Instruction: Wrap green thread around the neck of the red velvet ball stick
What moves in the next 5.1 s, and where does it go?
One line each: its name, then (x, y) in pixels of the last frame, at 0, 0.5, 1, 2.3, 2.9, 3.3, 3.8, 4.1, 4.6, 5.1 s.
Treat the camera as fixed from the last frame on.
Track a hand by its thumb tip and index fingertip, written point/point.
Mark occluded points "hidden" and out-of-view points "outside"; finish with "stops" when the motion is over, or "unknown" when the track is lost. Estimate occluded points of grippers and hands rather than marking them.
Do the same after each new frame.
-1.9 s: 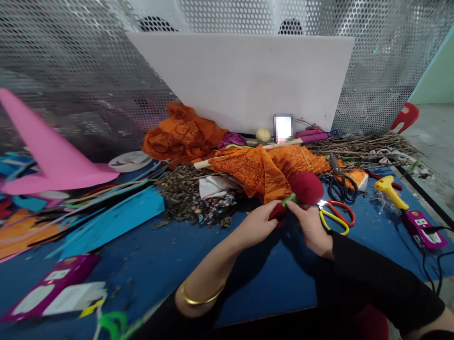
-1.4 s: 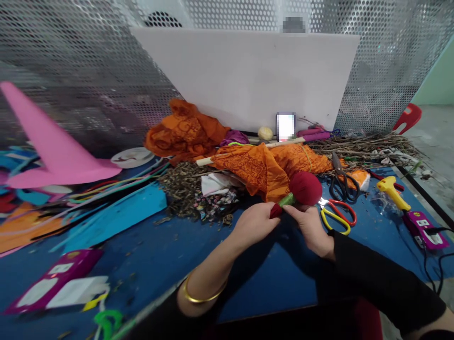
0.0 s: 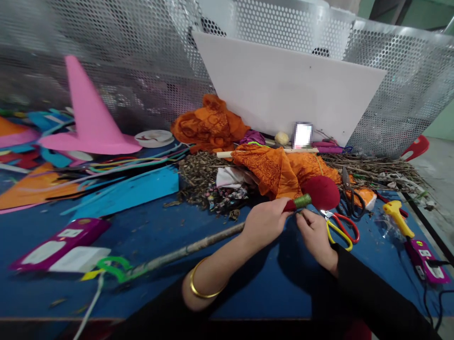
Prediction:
stick with red velvet ball: (322, 193) (316, 188) (315, 183) (322, 192) (318, 197) (329, 206) (331, 205) stops
green thread: (302, 201) (298, 199) (295, 193) (302, 201) (300, 205) (303, 214) stops
left hand: (287, 210)/(288, 206) (286, 207)/(286, 202) (283, 204)/(286, 197) (289, 209)/(288, 201) (289, 214)/(288, 210) (293, 220)/(292, 218) (294, 218)/(294, 218) (295, 219)/(297, 219) stops
right hand: (297, 215)/(304, 229) (297, 215)/(296, 225) (310, 200)/(304, 202) (298, 217)/(306, 232) (301, 215)/(302, 225) (304, 210)/(305, 216) (308, 209)/(309, 217) (311, 211)/(311, 219) (305, 210)/(307, 216) (306, 205)/(307, 215)

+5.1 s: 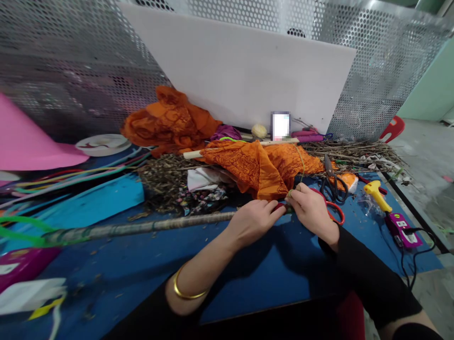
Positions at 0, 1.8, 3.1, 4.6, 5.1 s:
stick with red velvet ball: (316, 195) (309, 189) (315, 192) (318, 196) (295, 190)
green thread: (289, 204) (282, 200) (283, 206) (288, 203) (273, 194)
left hand: (277, 212)/(282, 209) (275, 208)/(280, 200) (278, 215)/(283, 209) (278, 213)/(283, 212) (256, 203)/(261, 195)
right hand: (288, 197)/(290, 207) (291, 213)/(287, 231) (288, 201)/(282, 211) (289, 194)/(291, 209) (318, 171)/(318, 183)

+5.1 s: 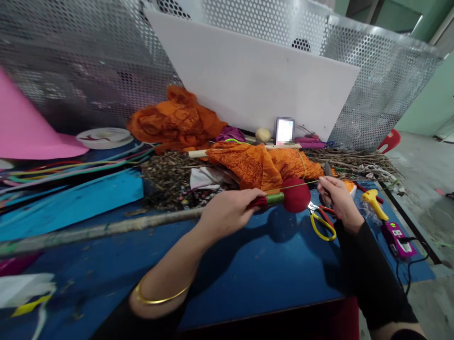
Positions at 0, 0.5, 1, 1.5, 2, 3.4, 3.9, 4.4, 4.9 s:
stick with red velvet ball: (296, 195) (315, 199) (311, 190) (317, 195) (311, 194) (323, 208) (324, 208) (325, 208) (304, 198)
green thread: (275, 197) (285, 204) (283, 197) (291, 201) (288, 202) (296, 212) (297, 212) (298, 213) (283, 202)
left hand: (257, 206)/(263, 198) (267, 216)/(273, 206) (269, 209)/(275, 200) (281, 211)/(282, 203) (278, 211)/(280, 205) (285, 219)/(289, 214) (286, 218)/(290, 213) (286, 218)/(289, 214) (266, 208)/(273, 201)
right hand: (319, 177)/(319, 189) (282, 209)/(280, 193) (285, 235)/(276, 244) (294, 207)/(299, 224) (293, 206)/(295, 223) (294, 197)/(295, 211) (296, 195)/(297, 209) (298, 195)/(297, 208) (320, 185)/(322, 192)

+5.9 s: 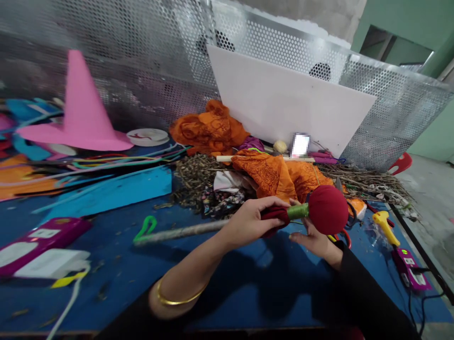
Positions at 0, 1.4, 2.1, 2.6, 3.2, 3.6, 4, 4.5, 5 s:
stick with red velvet ball: (328, 209) (326, 213) (336, 222) (337, 223) (338, 224) (331, 214) (317, 205) (313, 204) (332, 212)
green thread: (298, 212) (302, 217) (308, 222) (311, 223) (312, 225) (309, 218) (299, 206) (294, 205) (299, 213)
left hand: (283, 221)/(289, 211) (293, 225)/(293, 223) (294, 232)/(295, 224) (297, 231)/(297, 231) (301, 232)/(302, 230) (295, 225)/(297, 222) (281, 210)/(289, 207) (279, 210)/(284, 207) (284, 221)/(290, 212)
right hand: (286, 235)/(287, 222) (306, 217)/(302, 230) (309, 207)/(303, 215) (311, 207)/(307, 215) (312, 207)/(310, 216) (313, 210)/(312, 219) (328, 203)/(328, 211) (338, 201)/(337, 210) (304, 207)/(301, 203)

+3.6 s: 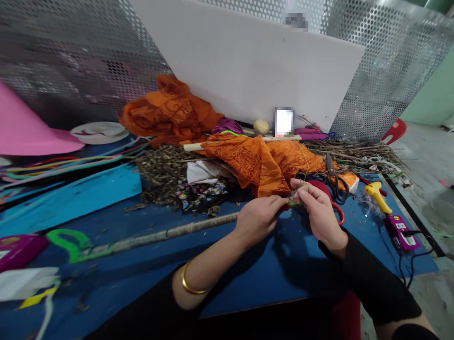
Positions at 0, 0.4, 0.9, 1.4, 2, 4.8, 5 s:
stick with red velvet ball: (321, 192) (304, 185) (301, 184) (318, 191) (314, 186) (324, 184) (320, 187)
green thread: (294, 200) (284, 189) (278, 188) (285, 196) (283, 191) (296, 195) (293, 200)
left hand: (284, 208)/(286, 204) (265, 195)/(274, 190) (263, 195)/(269, 191) (266, 207)/(273, 196) (270, 204)/(276, 194) (298, 213)/(294, 202) (288, 214)/(287, 213)
right hand: (298, 191)/(298, 201) (315, 181)/(316, 190) (326, 178)/(326, 187) (290, 189)/(286, 184) (285, 226)/(277, 236) (303, 189)/(299, 195) (300, 191)/(298, 194)

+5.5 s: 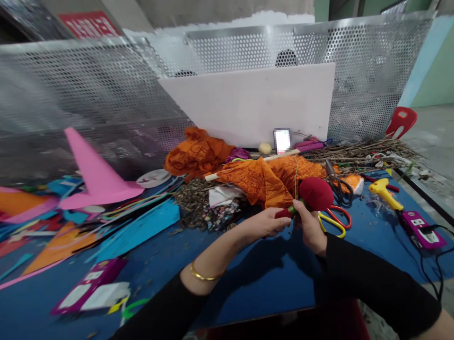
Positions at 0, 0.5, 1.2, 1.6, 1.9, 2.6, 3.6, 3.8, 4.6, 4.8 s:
stick with red velvet ball: (316, 194) (314, 193) (307, 189) (307, 192) (314, 195) (326, 206) (322, 198) (308, 188) (296, 197) (309, 208)
green thread: (292, 210) (293, 209) (288, 201) (284, 203) (284, 209) (293, 214) (296, 208) (289, 202) (282, 204) (298, 212)
left hand: (296, 220)/(284, 223) (288, 218)/(285, 222) (277, 212)/(282, 208) (280, 213)/(284, 213) (283, 219)/(291, 221) (288, 228)/(291, 225) (288, 222)/(291, 216) (280, 214)/(282, 206) (263, 213)/(269, 207) (269, 221)/(275, 214)
right hand: (296, 199)/(300, 211) (295, 199)/(298, 211) (284, 216)/(288, 229) (286, 209)/(285, 222) (284, 206)/(284, 216) (285, 206)/(283, 213) (292, 203)/(292, 208) (295, 208)/(297, 213) (323, 175)/(324, 181) (324, 177)/(327, 181)

